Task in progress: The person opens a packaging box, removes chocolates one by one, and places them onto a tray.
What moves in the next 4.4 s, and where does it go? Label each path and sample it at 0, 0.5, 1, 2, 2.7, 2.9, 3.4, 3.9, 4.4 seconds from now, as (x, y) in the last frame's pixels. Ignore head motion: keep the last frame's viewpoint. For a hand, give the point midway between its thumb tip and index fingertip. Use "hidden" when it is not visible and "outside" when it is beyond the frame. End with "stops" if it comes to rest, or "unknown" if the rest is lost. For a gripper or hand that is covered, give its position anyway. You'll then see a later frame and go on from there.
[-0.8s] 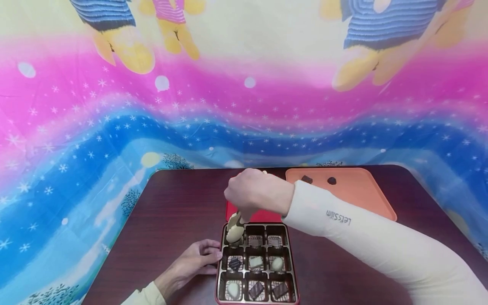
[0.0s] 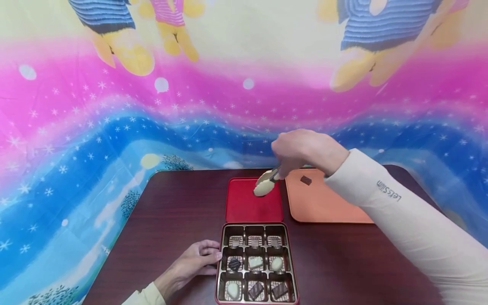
cream-tipped metal tongs: (274, 175) (308, 163) (335, 161) hidden (369, 172) (369, 170) (360, 159) (331, 166) (310, 182)
right hand: (286, 174) (319, 163) (343, 160) unknown

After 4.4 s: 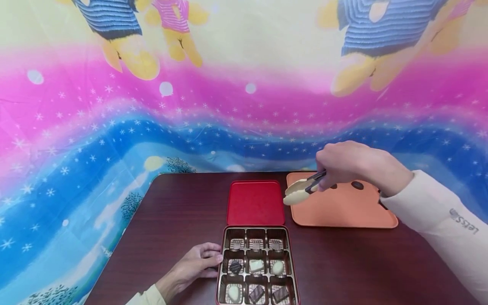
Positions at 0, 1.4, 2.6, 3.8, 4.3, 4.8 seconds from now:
cream-tipped metal tongs: (311, 184) (293, 241) (289, 248) (290, 247) (293, 231) (304, 202)
white oval chocolate: (278, 267) hidden hidden hidden (275, 258) (281, 226)
right hand: (328, 190) (311, 238) (305, 246) (305, 241) (313, 228) (322, 206)

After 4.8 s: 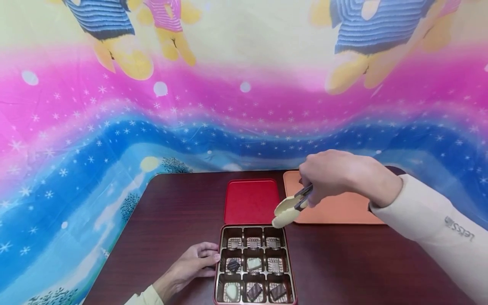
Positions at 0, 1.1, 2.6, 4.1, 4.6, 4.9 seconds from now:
cream-tipped metal tongs: (300, 201) (321, 178) (319, 174) (273, 230) (268, 239) (266, 243)
white oval chocolate: (277, 225) (306, 194) stops
right hand: (317, 204) (335, 180) (334, 178) (292, 226) (284, 236) (282, 239)

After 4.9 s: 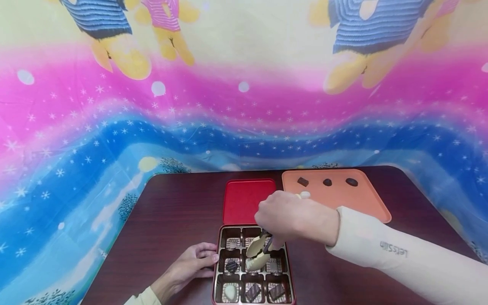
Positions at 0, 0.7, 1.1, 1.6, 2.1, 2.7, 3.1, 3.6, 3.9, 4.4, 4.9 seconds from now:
cream-tipped metal tongs: (265, 243) (260, 248) (260, 247) (260, 247) (263, 235) (283, 199) (310, 176) (334, 175) (342, 179) (343, 182) (339, 173)
white rectangular chocolate: (251, 263) hidden hidden hidden (248, 258) (264, 218) (294, 192) (320, 189) (329, 194) stops
right hand: (280, 240) (273, 245) (271, 245) (272, 244) (280, 232) (302, 201) (326, 178) (347, 175) (353, 179) (355, 182) (352, 174)

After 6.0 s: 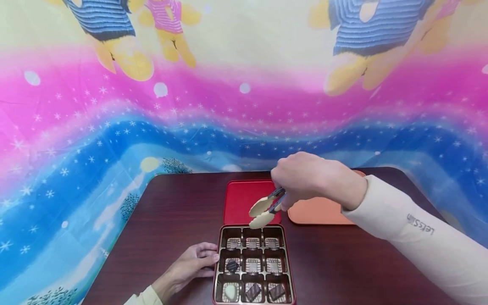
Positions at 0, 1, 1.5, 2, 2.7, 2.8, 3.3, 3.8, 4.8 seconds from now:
cream-tipped metal tongs: (272, 203) (247, 239) (240, 244) (235, 249) (233, 252) (233, 251) (233, 251) (233, 241) (296, 176)
right hand: (291, 205) (262, 235) (253, 238) (245, 244) (244, 245) (244, 244) (244, 242) (244, 234) (310, 176)

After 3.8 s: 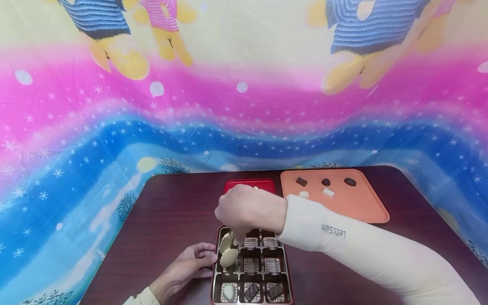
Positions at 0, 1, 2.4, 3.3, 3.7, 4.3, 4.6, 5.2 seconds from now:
cream-tipped metal tongs: (231, 241) (294, 176) (358, 175) (365, 179) (349, 178) (321, 178) (303, 198) (287, 245)
right hand: (243, 234) (308, 175) (365, 172) (375, 177) unknown

